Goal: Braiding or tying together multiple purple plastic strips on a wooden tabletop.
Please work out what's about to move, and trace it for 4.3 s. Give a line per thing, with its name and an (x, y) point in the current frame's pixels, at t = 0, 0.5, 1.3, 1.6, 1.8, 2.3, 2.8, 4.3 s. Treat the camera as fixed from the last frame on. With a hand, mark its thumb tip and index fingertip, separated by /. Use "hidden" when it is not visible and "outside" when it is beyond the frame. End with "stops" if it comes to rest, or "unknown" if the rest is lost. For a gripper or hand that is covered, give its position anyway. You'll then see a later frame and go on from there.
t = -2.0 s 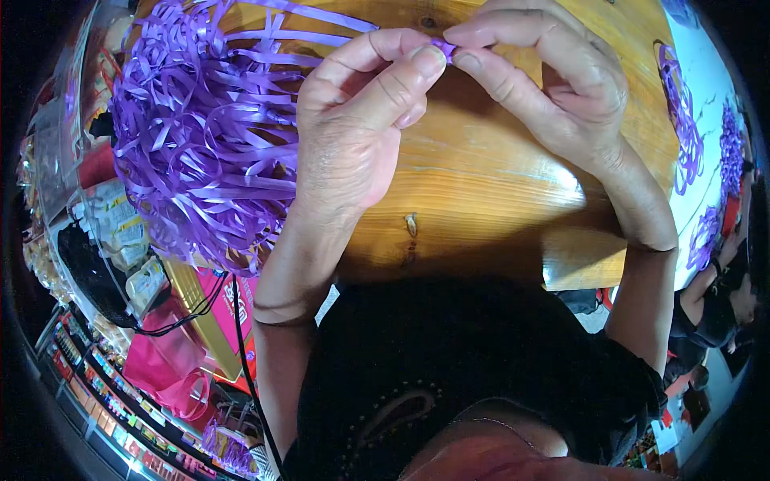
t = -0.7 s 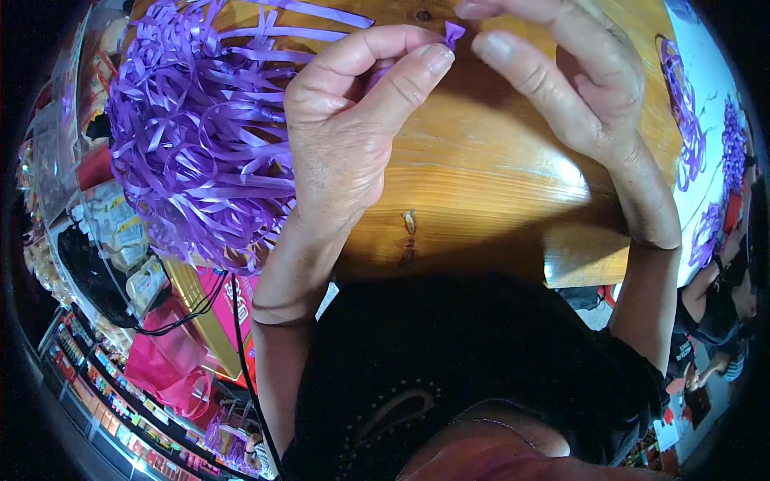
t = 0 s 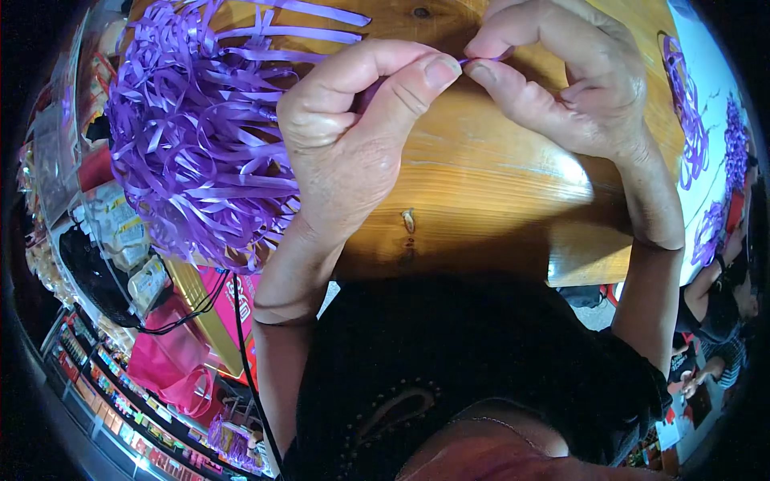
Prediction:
purple ribbon strip with clasp ends: (464, 61) (450, 68) (448, 59) (469, 34) (506, 10) (398, 32) (416, 76) (448, 59)
left hand: (445, 71)/(445, 56) (439, 70)/(438, 56) (422, 61)/(420, 52) (456, 51)/(458, 40) (450, 28)/(473, 34) (59, 105)/(74, 109) (298, 39)/(197, 5) (455, 31)/(457, 16)
right hand: (496, 67)/(501, 47) (477, 74)/(472, 33) (472, 94)/(458, 33) (507, 41)/outside (549, 114)/outside (606, 52)/(596, 40) (492, 76)/(441, 36) (484, 46)/(459, 15)

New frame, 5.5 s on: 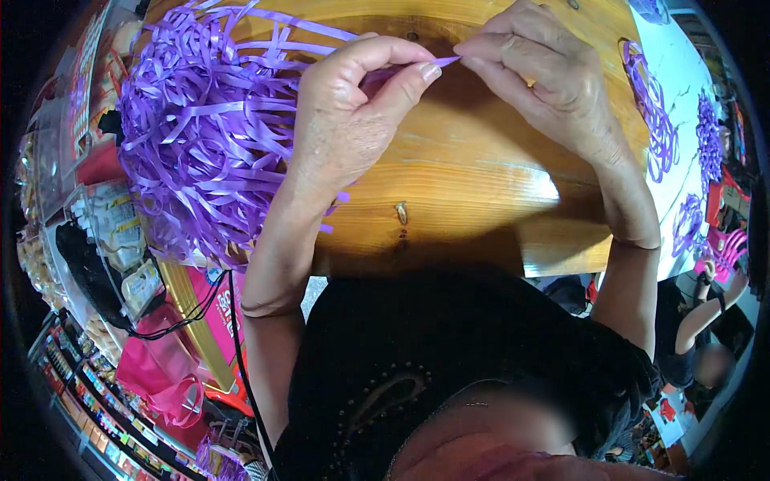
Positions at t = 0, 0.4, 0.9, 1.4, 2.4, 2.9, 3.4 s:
purple ribbon strip with clasp ends: (444, 61) (458, 46) (443, 24) (446, 36) (393, 122) (415, 48) (424, 42)
left hand: (432, 74)/(431, 64) (432, 58)/(426, 41) (436, 49)/(429, 26) (442, 55)/(431, 37) (413, 62)/(414, 46) (415, 55)/(407, 43) (420, 51)/(418, 44)
right hand: (500, 68)/(507, 66) (489, 69)/(464, 49) (504, 85)/(516, 52) (473, 56)/(466, 26) (463, 72)/(431, 26) (454, 54)/(455, 16) (447, 43)/(447, 42)

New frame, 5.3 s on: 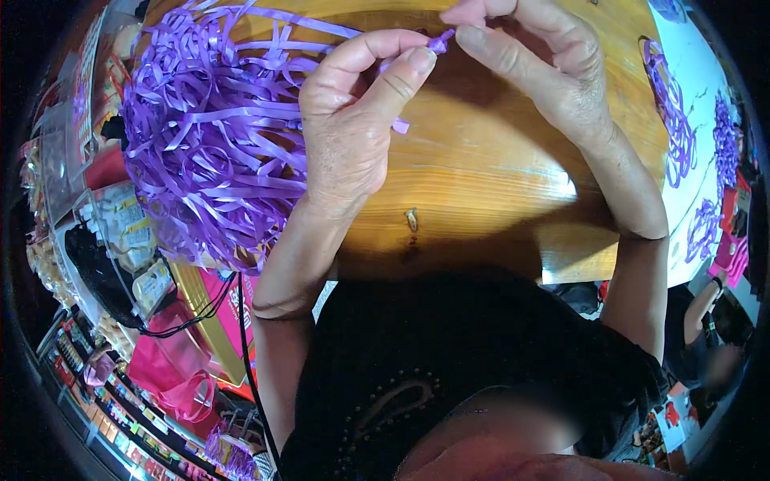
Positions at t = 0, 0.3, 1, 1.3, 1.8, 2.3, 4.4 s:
purple ribbon strip with clasp ends: (437, 46) (439, 49) (423, 48) (430, 58) (465, 32) (425, 108) (474, 123)
left hand: (426, 59)/(423, 39) (424, 63)/(421, 46) (403, 52)/(402, 44) (418, 59)/(418, 52) (361, 87)/(360, 66) (405, 114)/(412, 104) (153, 149)/(188, 137)
right hand: (500, 68)/(495, 50) (457, 59)/(438, 15) (497, 47)/outside (455, 68)/(443, 30) (664, 33)/(653, 10) (464, 114)/(425, 58) (686, 81)/(679, 54)

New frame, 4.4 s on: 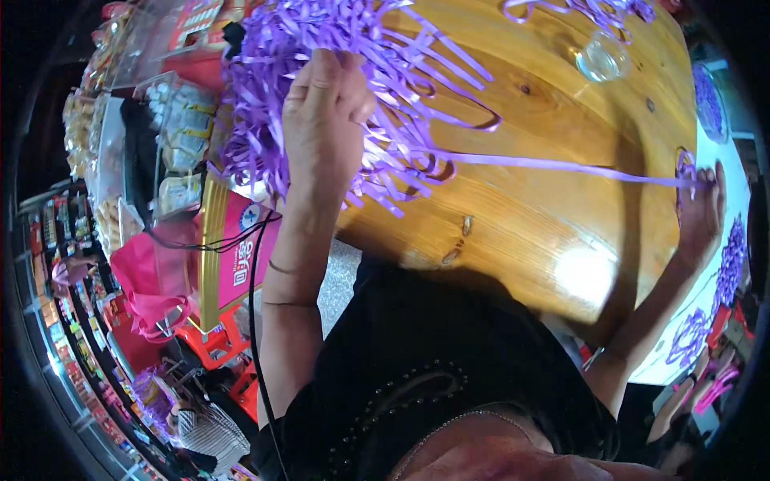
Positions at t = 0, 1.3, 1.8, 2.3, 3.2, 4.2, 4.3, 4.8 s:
purple ribbon strip with clasp ends: (541, 165) (504, 176) (506, 174) (512, 172) (506, 179) stops
left hand: (312, 55)/(344, 65) (498, 124)/(508, 141) (494, 120)/(495, 105) (497, 131)/(495, 115) (499, 140)/(496, 127) (518, 161)/(513, 147) (513, 158)/(505, 145) (507, 152)/(504, 145)
right hand: (707, 189)/(708, 166) (528, 144)/(530, 120) (530, 135)/(523, 93) (537, 129)/(535, 105) (523, 141)/(523, 126) (534, 160)/(532, 143) (528, 157)/(526, 138) (529, 159)/(521, 135)

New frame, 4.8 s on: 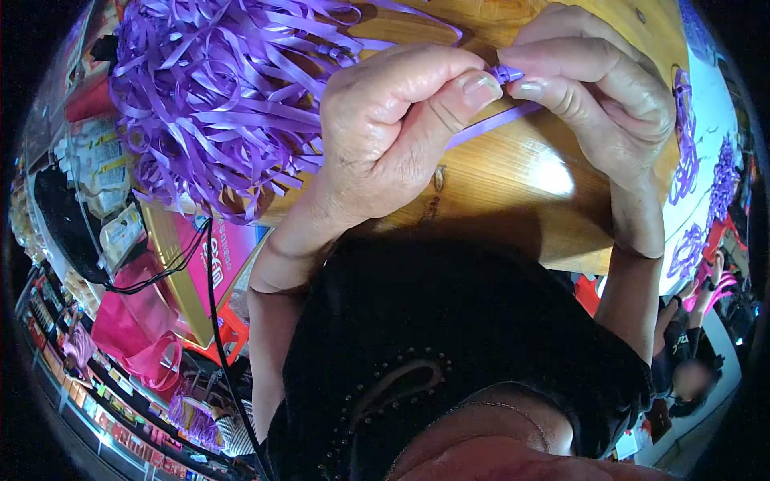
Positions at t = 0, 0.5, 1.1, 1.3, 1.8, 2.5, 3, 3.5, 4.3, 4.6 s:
purple ribbon strip with clasp ends: (491, 123) (493, 120) (499, 98) (503, 103) (489, 117) (515, 111) (514, 115) (500, 76) (502, 134) (513, 126)
left hand: (491, 88)/(483, 78) (494, 91)/(478, 68) (498, 102)/(487, 82) (493, 109)/(485, 92) (483, 93)/(470, 73) (495, 119)/(492, 99) (503, 131)/(495, 106) (493, 95)/(479, 63) (492, 98)/(487, 71) (482, 137)/(481, 117)
right hand: (526, 96)/(513, 63) (516, 85)/(510, 58) (510, 115)/(511, 81) (512, 120)/(509, 87) (518, 105)/(504, 39) (529, 129)/(523, 88) (524, 133)/(527, 113) (516, 112)/(502, 57) (534, 106)/(520, 59) (518, 146)/(520, 105)

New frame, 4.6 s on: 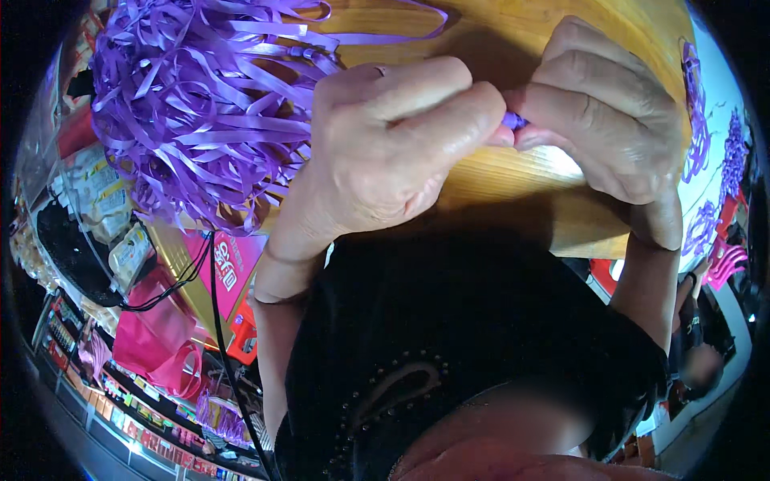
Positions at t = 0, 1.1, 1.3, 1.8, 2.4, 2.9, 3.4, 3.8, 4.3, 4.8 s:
purple ribbon strip with clasp ends: (514, 121) (482, 127) (480, 135) (501, 132) (506, 155) (489, 186) (479, 186) (484, 182) (475, 181) (475, 187)
left hand: (480, 134)/(476, 114) (463, 108)/(468, 90) (464, 74)/(458, 52) (428, 75)/(415, 56) (434, 129)/(438, 101) (475, 170)/(473, 137) (466, 160)/(468, 125) (459, 153)/(459, 122) (461, 149)/(459, 125) (459, 153)/(469, 142)
right hand: (520, 143)/(520, 98) (500, 115)/(498, 105) (522, 112)/(484, 62) (549, 51)/(527, 11) (555, 126)/(567, 49) (520, 152)/(501, 110) (516, 149)/(507, 118) (527, 138)/(522, 108) (509, 140)/(501, 111) (508, 137)/(495, 109)

